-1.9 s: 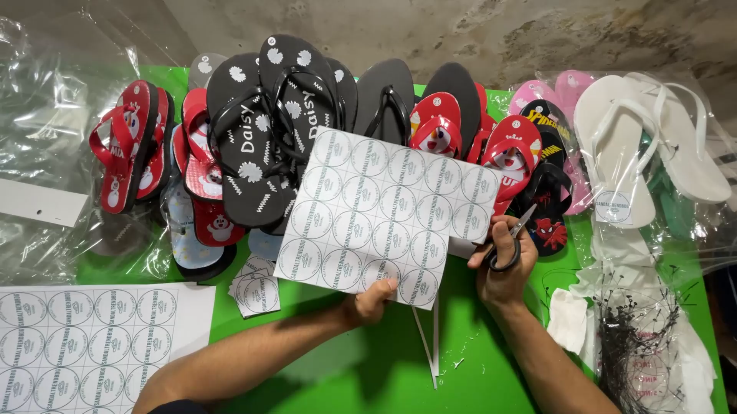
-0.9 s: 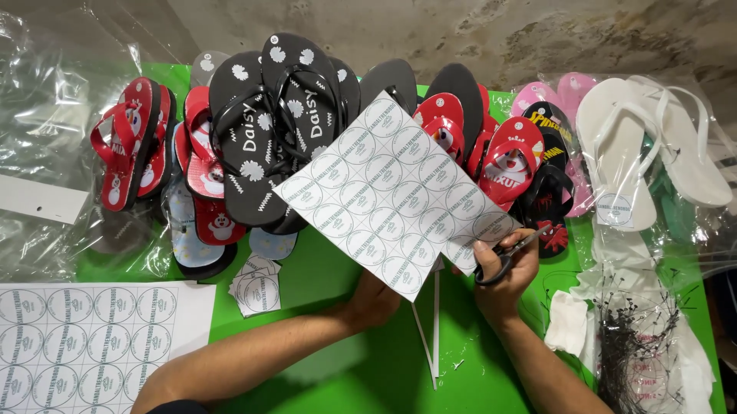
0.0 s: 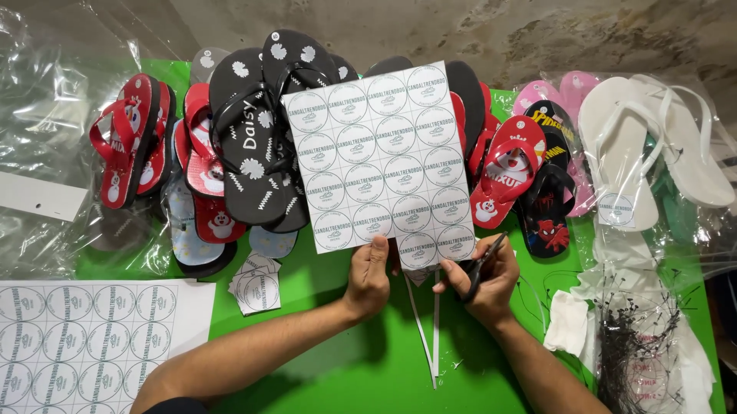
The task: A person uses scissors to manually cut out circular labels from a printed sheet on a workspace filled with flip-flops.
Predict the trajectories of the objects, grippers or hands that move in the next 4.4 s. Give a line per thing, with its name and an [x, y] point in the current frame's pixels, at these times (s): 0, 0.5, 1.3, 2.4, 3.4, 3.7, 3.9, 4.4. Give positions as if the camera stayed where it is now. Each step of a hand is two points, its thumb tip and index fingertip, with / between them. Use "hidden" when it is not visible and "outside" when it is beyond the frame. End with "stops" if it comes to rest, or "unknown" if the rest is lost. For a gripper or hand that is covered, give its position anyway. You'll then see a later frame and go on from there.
printed sheet of circular labels with a notched corner: [378, 161] [372, 157] [359, 154] [369, 158] stops
black-handled scissors: [479, 266] [472, 262] [441, 289] [445, 287] stops
left hand: [380, 235]/[401, 270] [415, 247]/[414, 257] [411, 245]/[407, 245] [422, 256]/[417, 258] stops
right hand: [446, 262]/[475, 257] [442, 259]/[466, 251] [415, 308]/[427, 292] [413, 303]/[418, 284] [414, 296]/[420, 280] stops

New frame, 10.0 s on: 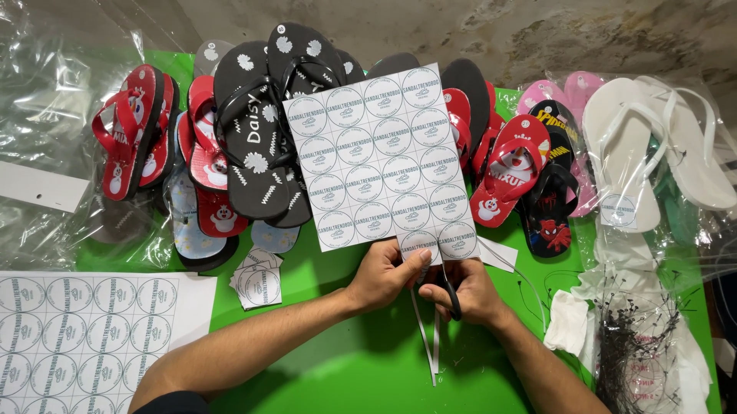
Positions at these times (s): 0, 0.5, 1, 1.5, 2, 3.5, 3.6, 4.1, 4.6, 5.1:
left hand: [431, 249]/[418, 278] [431, 249]/[416, 280] [413, 236]/[415, 268] [416, 239]/[420, 274] stops

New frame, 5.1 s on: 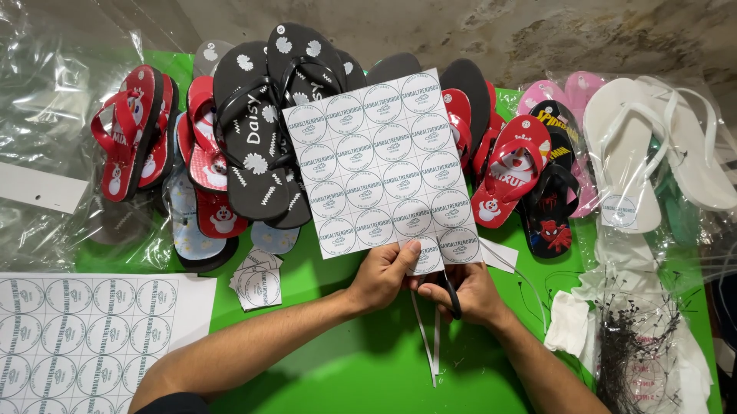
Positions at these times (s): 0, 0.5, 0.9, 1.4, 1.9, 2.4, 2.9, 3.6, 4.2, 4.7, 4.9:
printed sheet of circular labels with a notched corner: [379, 168] [385, 171] [384, 172] [383, 171] [382, 169] [368, 164] [397, 178] [432, 150] [453, 146] [470, 155] [455, 149]
black-handled scissors: [448, 283] [450, 285] [448, 284] [448, 285] [448, 285] [440, 305] [508, 263] [480, 264] [459, 270] stops
left hand: [417, 243]/[421, 274] [418, 247]/[421, 276] [416, 246]/[421, 273] [415, 245]/[420, 273] [426, 255]/[418, 273] [410, 248]/[412, 262] [410, 271]/[407, 277] [420, 268]/[422, 263] [412, 244]/[410, 248] [417, 255]/[422, 262] [413, 240]/[418, 265]
right hand: [415, 287]/[424, 292] [418, 288]/[428, 295] [419, 286]/[429, 294] [419, 286]/[431, 294] [418, 287]/[432, 298] [412, 321]/[425, 306] [483, 254]/[492, 258] [449, 266]/[471, 222] [432, 283]/[439, 234] [437, 280]/[446, 232] [430, 282]/[433, 239]

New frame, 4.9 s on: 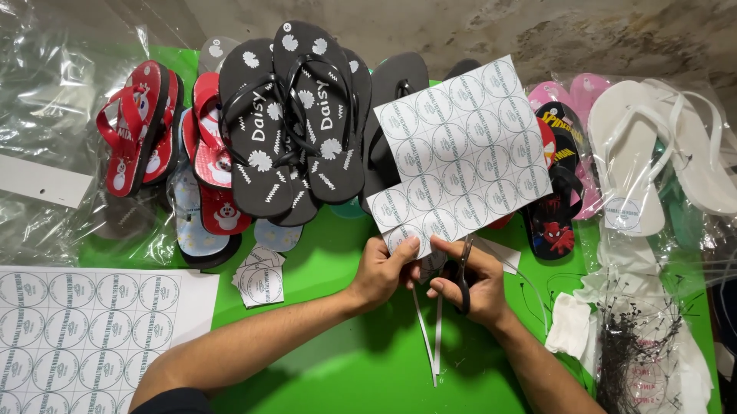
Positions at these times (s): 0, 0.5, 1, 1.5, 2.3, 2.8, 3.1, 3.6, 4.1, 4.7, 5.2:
black-handled scissors: [462, 269] [444, 289] [449, 283] stops
left hand: [417, 240]/[421, 265] [418, 238]/[416, 266] [430, 249]/[423, 271] stops
right hand: [433, 282]/[437, 239] [422, 315]/[423, 282] [428, 300]/[426, 273] [427, 297]/[427, 275] [429, 298]/[429, 276] [429, 298]/[430, 277] [430, 299]/[430, 277] [431, 298]/[432, 279] [428, 296]/[429, 276] [430, 294]/[433, 242] [429, 294]/[431, 242]

